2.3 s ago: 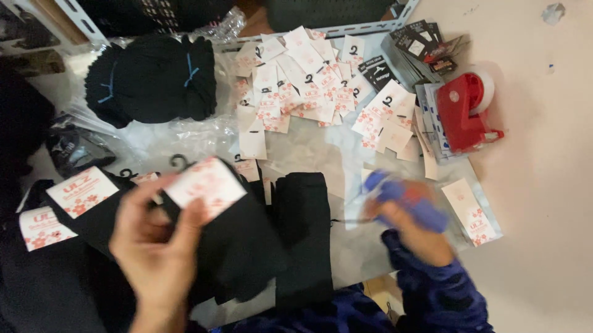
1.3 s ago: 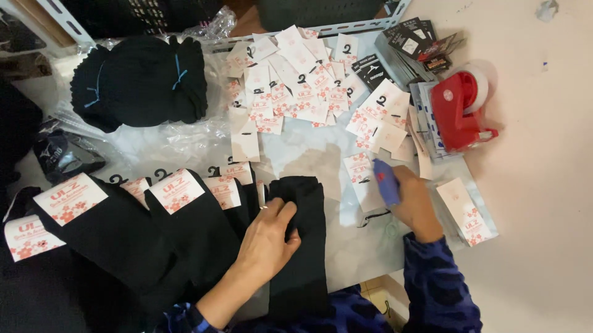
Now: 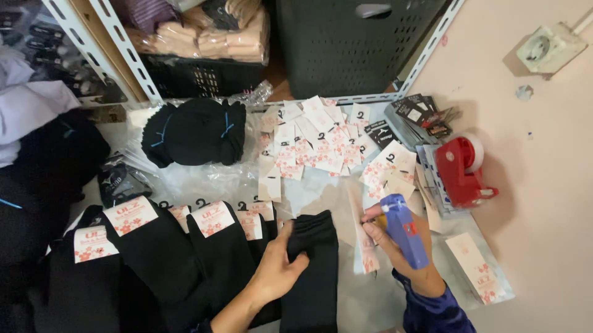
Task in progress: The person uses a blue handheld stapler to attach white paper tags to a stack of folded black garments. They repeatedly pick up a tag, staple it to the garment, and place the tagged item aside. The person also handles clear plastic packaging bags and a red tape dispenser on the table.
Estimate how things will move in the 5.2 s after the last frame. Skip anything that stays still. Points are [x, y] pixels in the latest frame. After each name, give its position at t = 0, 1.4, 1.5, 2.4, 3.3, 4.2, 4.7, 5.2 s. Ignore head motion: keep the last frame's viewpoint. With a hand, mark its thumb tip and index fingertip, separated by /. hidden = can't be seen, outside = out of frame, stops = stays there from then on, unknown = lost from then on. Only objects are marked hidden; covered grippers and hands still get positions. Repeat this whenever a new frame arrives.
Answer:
blue tagging gun: [404, 229] [368, 239] [367, 238] [335, 257] [339, 260] [354, 259] [384, 180] [404, 187]
folded black sock pair: [311, 268] [305, 263] [305, 265] [289, 257] [288, 270] [287, 262] [206, 245] [206, 245]
white floral paper tag: [365, 231] [333, 244] [331, 243] [291, 211] [299, 215] [278, 225] [196, 212] [196, 212]
left hand: [304, 255]/[299, 235] [314, 254]/[307, 233] [313, 250]/[309, 231] [288, 232]/[281, 218] [306, 243]/[310, 227] [269, 241]/[271, 231] [285, 250]/[270, 235] [312, 261]/[302, 245]
right hand: [367, 222]/[367, 217] [330, 255]/[349, 225] [329, 251]/[347, 223] [311, 254]/[321, 253] [313, 257]/[315, 252] [335, 262]/[345, 265] [382, 185]/[389, 183] [382, 189]/[391, 175]

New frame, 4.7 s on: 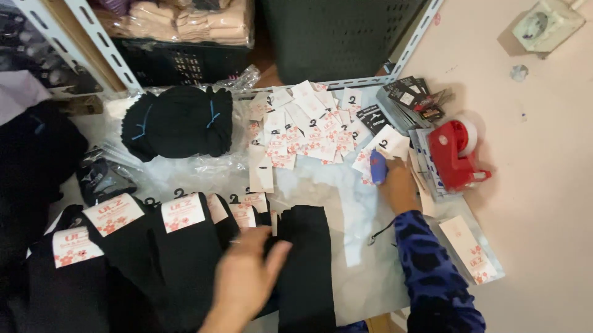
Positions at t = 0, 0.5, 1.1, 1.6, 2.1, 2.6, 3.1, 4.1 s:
blue tagging gun: [378, 167] [399, 174] [411, 200] [354, 235] [365, 224] [339, 257] [331, 247] [364, 250]
folded black sock pair: [306, 264] [309, 261] [308, 247] [312, 269] [307, 263] [295, 251] [303, 263] [263, 261]
white floral paper tag: hidden [374, 172] [364, 202] [315, 230] [327, 242] [293, 211] [302, 213] [251, 216]
left hand: [280, 245]/[264, 230] [308, 254]/[297, 238] [305, 250]/[302, 219] [304, 255]/[308, 224] [312, 252]/[303, 220] [286, 230]/[283, 222] [293, 238]/[289, 227] [242, 234]/[237, 226]
right hand: [376, 173]/[383, 170] [377, 178]/[385, 163] [371, 199]/[374, 189] [314, 239]/[311, 215] [325, 245]/[341, 219] [314, 255]/[327, 256] [306, 244]/[322, 249] [354, 257]/[341, 262]

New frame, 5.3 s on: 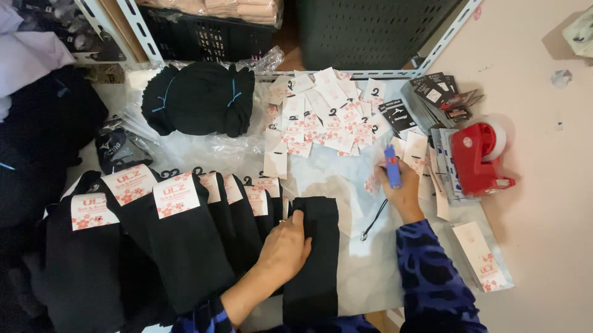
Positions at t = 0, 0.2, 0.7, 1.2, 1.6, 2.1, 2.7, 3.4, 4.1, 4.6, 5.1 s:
blue tagging gun: [392, 167] [411, 168] [375, 227] [378, 224] [350, 247] [350, 248] [353, 239] [343, 243] [391, 158] [397, 159] [409, 165]
folded black sock pair: [313, 254] [313, 254] [319, 257] [318, 250] [303, 243] [307, 244] [315, 252] [307, 248] [205, 233] stops
white floral paper tag: [377, 174] [383, 166] [344, 220] [340, 232] [305, 200] [307, 198] [323, 193] [306, 206] [188, 183] stops
white floral paper tag: hidden hidden hidden hidden hidden hidden hidden [396, 164] [387, 169] [387, 172] [379, 171]
left hand: [308, 240]/[302, 228] [309, 242]/[301, 233] [325, 235]/[326, 214] [320, 239]/[315, 218] [296, 214]/[293, 213] [298, 217]/[294, 204] [324, 237]/[316, 207] [312, 233]/[317, 212] [287, 240]/[275, 219] [304, 236]/[299, 225] [306, 241]/[305, 230]
right hand: [378, 169]/[379, 167] [386, 167]/[388, 163] [343, 220]/[337, 206] [340, 242]/[359, 209] [326, 247]/[338, 244] [327, 245]/[337, 244] [327, 240]/[334, 237] [334, 234]/[325, 255] [389, 170]/[396, 154] [391, 168]/[397, 155] [386, 164]/[385, 164]

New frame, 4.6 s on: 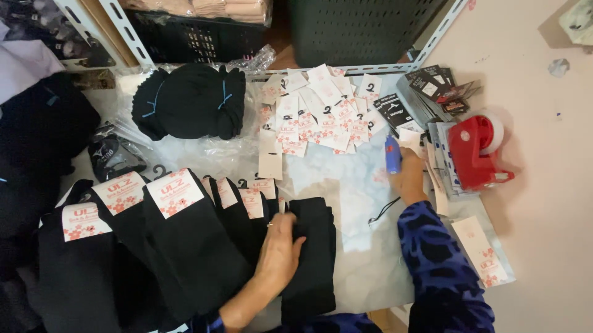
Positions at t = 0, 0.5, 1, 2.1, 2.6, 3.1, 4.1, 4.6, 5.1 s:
blue tagging gun: [393, 155] [402, 163] [405, 180] [354, 223] [328, 242] [326, 244] [332, 244] [394, 251] [402, 155]
folded black sock pair: [310, 254] [311, 254] [310, 249] [302, 255] [291, 248] [290, 256] [307, 261] [256, 268] [151, 260]
white floral paper tag: [383, 169] [372, 170] [366, 185] [307, 219] [286, 202] [293, 203] [295, 213] [249, 222] [124, 204]
left hand: [299, 238]/[294, 227] [302, 243]/[299, 232] [301, 240]/[292, 233] [297, 229]/[292, 217] [281, 220]/[280, 211] [284, 223]/[281, 213] [295, 242]/[308, 223] [241, 247]/[226, 232] [254, 254]/[248, 236]
right hand: [387, 165]/[392, 152] [379, 162]/[379, 162] [370, 180]/[372, 174] [321, 230]/[335, 210] [305, 242]/[317, 239] [301, 238]/[311, 240] [316, 234]/[316, 259] [376, 268]/[361, 265] [396, 160]/[401, 155]

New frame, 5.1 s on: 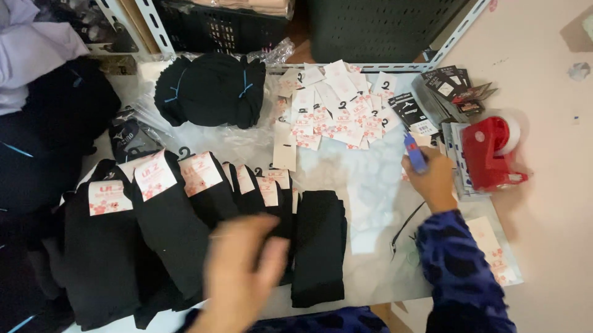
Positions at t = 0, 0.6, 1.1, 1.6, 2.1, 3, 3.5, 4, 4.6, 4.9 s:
blue tagging gun: [415, 154] [411, 161] [413, 164] [363, 213] [376, 213] [340, 234] [342, 234] [342, 239] [341, 238] [429, 206]
folded black sock pair: [319, 248] [318, 248] [321, 247] [329, 251] [330, 246] [312, 244] [311, 245] [312, 245] [311, 251] [212, 227]
white floral paper tag: [410, 166] [401, 176] [382, 171] [341, 211] [342, 226] [308, 197] [314, 197] [303, 195] [304, 202] [185, 169]
left hand: [271, 238]/[265, 221] [312, 231]/[308, 224] [318, 235]/[308, 227] [328, 229]/[326, 207] [325, 237]/[320, 209] [302, 215]/[303, 206] [302, 227]/[296, 217] [308, 225]/[313, 205] [303, 230]/[300, 209] [177, 191]/[130, 159]
right hand: [408, 159]/[413, 155] [404, 175]/[412, 165] [388, 166]/[389, 157] [341, 210]/[338, 198] [343, 231]/[354, 202] [319, 232]/[333, 234] [316, 232]/[328, 235] [318, 236]/[328, 242] [332, 236]/[328, 254] [411, 200]/[399, 204]

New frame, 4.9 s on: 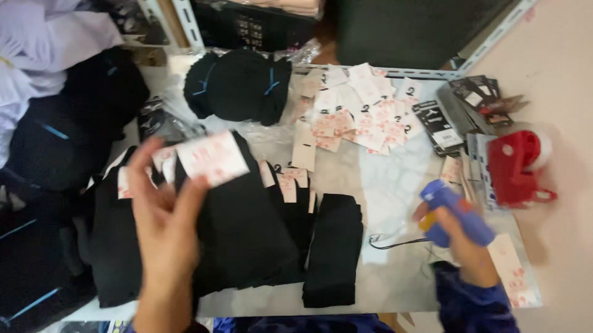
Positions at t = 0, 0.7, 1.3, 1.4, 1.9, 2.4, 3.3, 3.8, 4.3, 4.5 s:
blue tagging gun: [454, 215] [437, 171] [433, 177] [434, 176] [431, 172] [403, 180] [429, 176] [391, 222] [399, 224] [413, 228]
folded black sock pair: [236, 217] [199, 205] [208, 204] stops
folded black sock pair: [333, 250] [333, 250] [339, 246] [339, 249] [340, 250] [349, 238] [349, 235] [352, 247] [355, 247] [349, 246]
white floral paper tag: [212, 159] [199, 148] [205, 156] stops
white floral paper tag: hidden hidden hidden hidden hidden [392, 185] [387, 173] [354, 212] [365, 233] [372, 232]
left hand: [206, 180]/[165, 145] [256, 227]/[260, 198] [331, 233]/[324, 221] [331, 236]/[325, 225] [333, 248]/[323, 240] [339, 213]/[337, 195] [340, 218]/[342, 203] [343, 231]/[343, 218] [346, 244]/[342, 224] [337, 237]/[342, 223]
right hand: [435, 208]/[421, 210] [442, 185]/[452, 172] [449, 176]/[451, 177] [449, 175]/[449, 177] [443, 177]/[443, 174] [393, 185]/[397, 173] [396, 179]/[396, 180] [353, 224]/[357, 204] [363, 228]/[371, 208] [374, 216]/[372, 203]

